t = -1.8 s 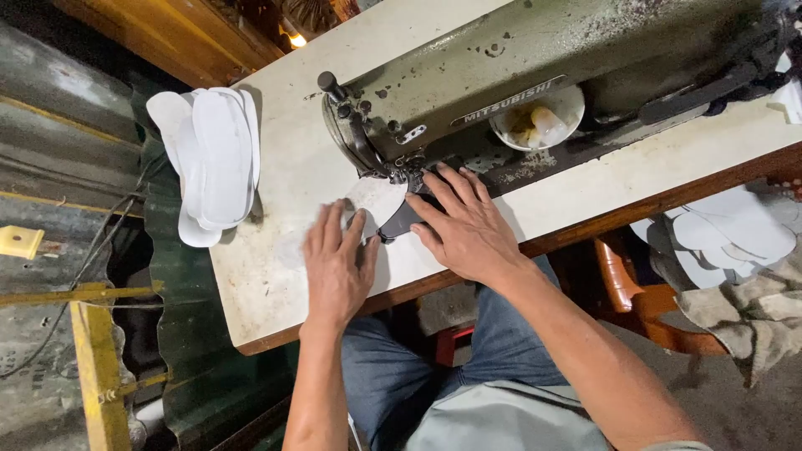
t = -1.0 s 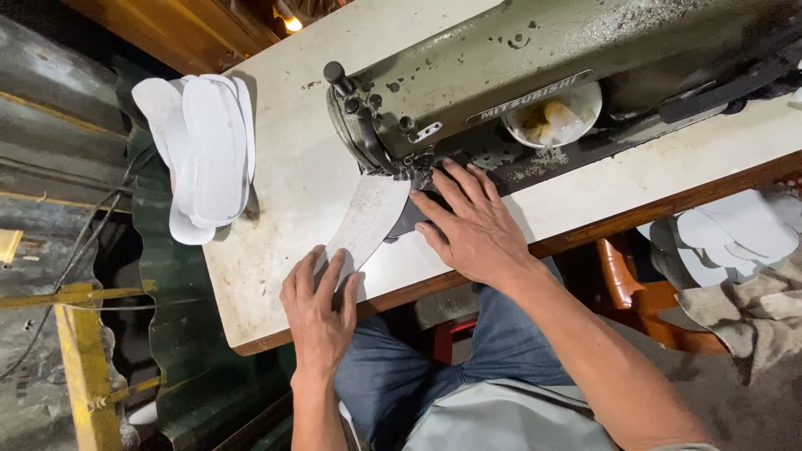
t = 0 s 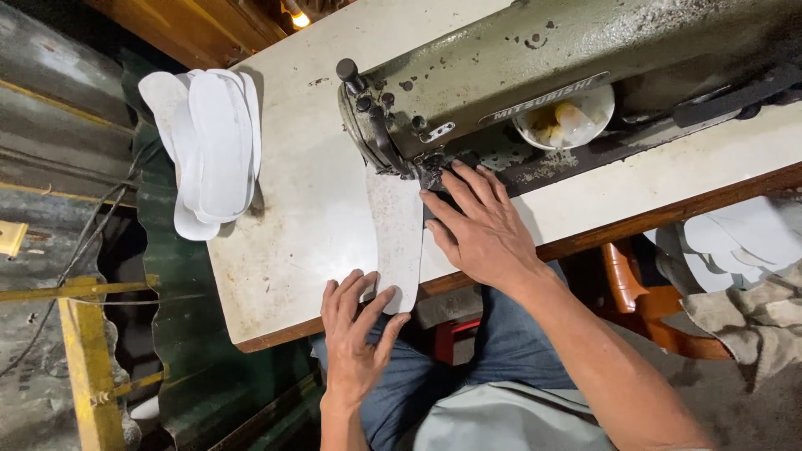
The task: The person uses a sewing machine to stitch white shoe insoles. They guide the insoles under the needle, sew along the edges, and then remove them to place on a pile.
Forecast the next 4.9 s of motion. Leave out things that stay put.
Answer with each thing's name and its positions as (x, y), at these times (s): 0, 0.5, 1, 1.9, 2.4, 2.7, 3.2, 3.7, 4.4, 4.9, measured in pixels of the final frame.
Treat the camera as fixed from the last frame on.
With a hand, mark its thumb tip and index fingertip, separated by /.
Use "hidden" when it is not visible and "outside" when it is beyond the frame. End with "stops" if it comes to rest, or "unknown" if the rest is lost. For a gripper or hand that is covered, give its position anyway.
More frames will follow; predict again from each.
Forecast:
white speckled shoe insole: (397, 242) (403, 230) (404, 221) (405, 205) (401, 200) (399, 195) (397, 193) (403, 194) (348, 134) (351, 122)
left hand: (406, 315)/(395, 291) (417, 307)/(407, 280) (417, 296)/(408, 270) (424, 274)/(415, 251) (423, 262)/(413, 242) (424, 252)/(411, 233) (422, 241)/(408, 223) (419, 238)/(404, 205) (399, 211)/(383, 189) (391, 203)/(372, 164)
right hand: (432, 223)/(425, 194) (432, 223)/(425, 188) (437, 222)/(429, 198) (436, 225)/(428, 199) (437, 224)/(428, 199) (437, 221)/(433, 203) (500, 299)/(493, 273) (669, 271)/(691, 247) (697, 226)/(720, 196) (692, 217)/(733, 176)

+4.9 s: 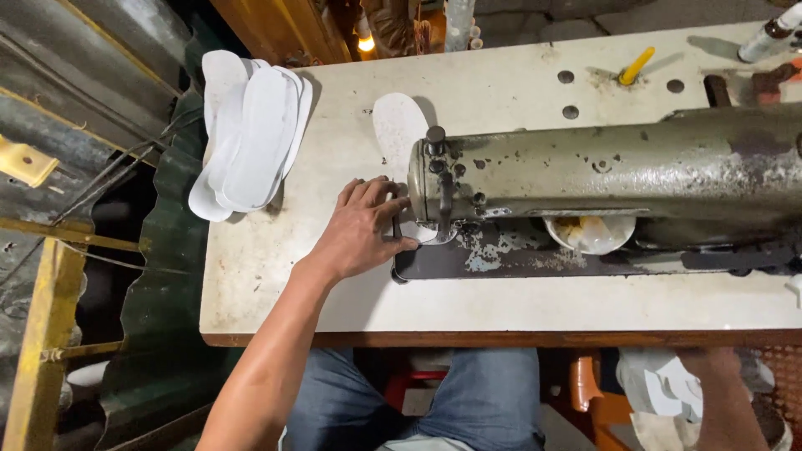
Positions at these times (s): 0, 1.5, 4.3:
white shoe insole: hidden (533, 394) (417, 295)
left hand: (418, 246)/(409, 203) (426, 247)/(400, 192) (375, 288)/(417, 252)
right hand: (666, 338)/(708, 312) (547, 388)/(566, 361) unknown

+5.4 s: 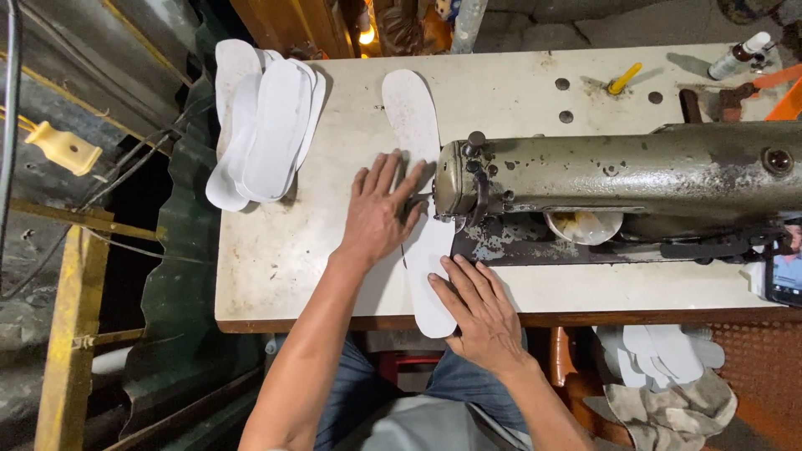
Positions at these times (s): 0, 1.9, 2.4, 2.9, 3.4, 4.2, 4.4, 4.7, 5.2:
white speckled shoe insole: (415, 135) (266, 109) stops
white shoe insole: (430, 269) (433, 252) (432, 243) (433, 240) (435, 229) (432, 217) (431, 214) (431, 209) (428, 194)
left hand: (423, 206)/(420, 164) (449, 327)/(429, 245) (442, 317)/(427, 244) (450, 311)/(429, 239) (461, 311)/(432, 238) (456, 289)/(436, 236) (456, 284)/(436, 233) (454, 278)/(434, 228) (444, 266)/(432, 216)

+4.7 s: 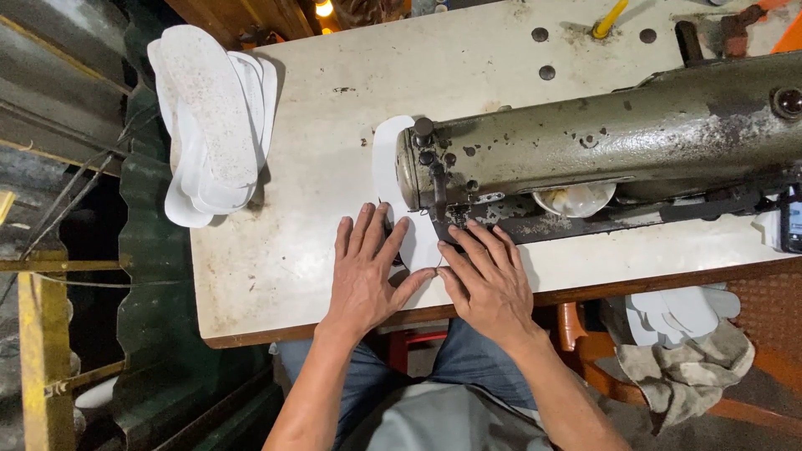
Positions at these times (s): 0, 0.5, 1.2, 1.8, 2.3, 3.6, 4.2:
white shoe insole: (401, 200) (397, 184) (412, 161) (409, 161) (376, 171) (384, 246) (412, 276)
left hand: (433, 272)/(407, 221) (422, 261)/(404, 207) (414, 246)/(400, 192) (419, 239)/(402, 184) (414, 253)/(401, 216) (418, 288)/(411, 255) (417, 358)/(404, 323)

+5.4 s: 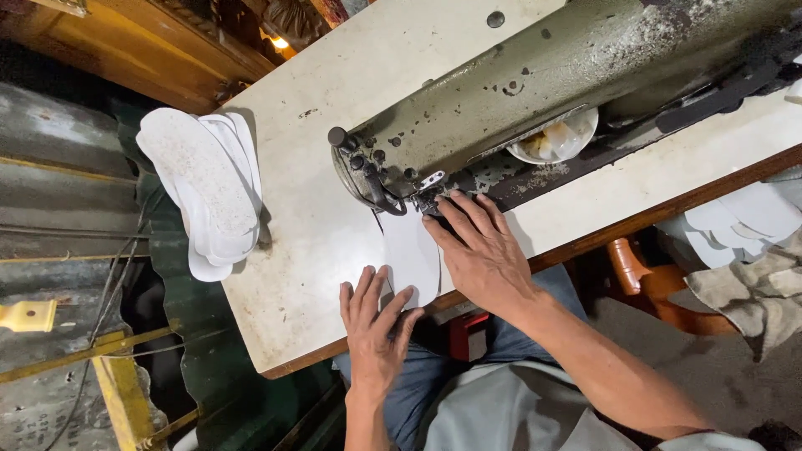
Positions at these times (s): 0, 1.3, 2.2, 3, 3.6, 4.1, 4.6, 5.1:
white shoe insole: (409, 244) (397, 226) (384, 211) (372, 199) (360, 194) (348, 183) (344, 184) (342, 191)
left hand: (420, 310)/(412, 289) (409, 278)/(400, 261) (411, 263)/(391, 232) (406, 254)/(385, 209) (409, 243)/(384, 207) (409, 235)/(380, 197) (410, 229)/(378, 211) (406, 227)/(374, 209)

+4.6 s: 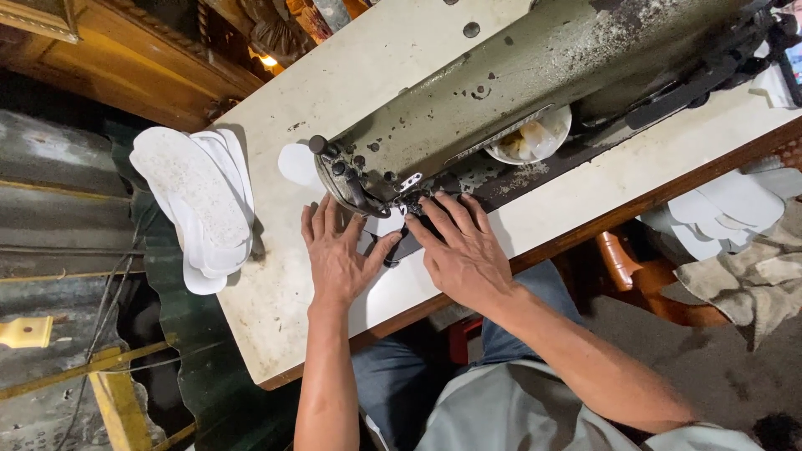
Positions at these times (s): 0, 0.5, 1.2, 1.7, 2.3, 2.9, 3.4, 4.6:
white shoe insole: (333, 194) (331, 201) (331, 224) (339, 247) (363, 266) (390, 275) (397, 272) (404, 257)
left hand: (399, 235)/(368, 219) (395, 233)/(363, 217) (391, 246)/(356, 218) (391, 257)/(362, 230) (410, 289)/(377, 256) (431, 337)/(401, 302) (431, 337)/(410, 306) (447, 314)/(407, 267)

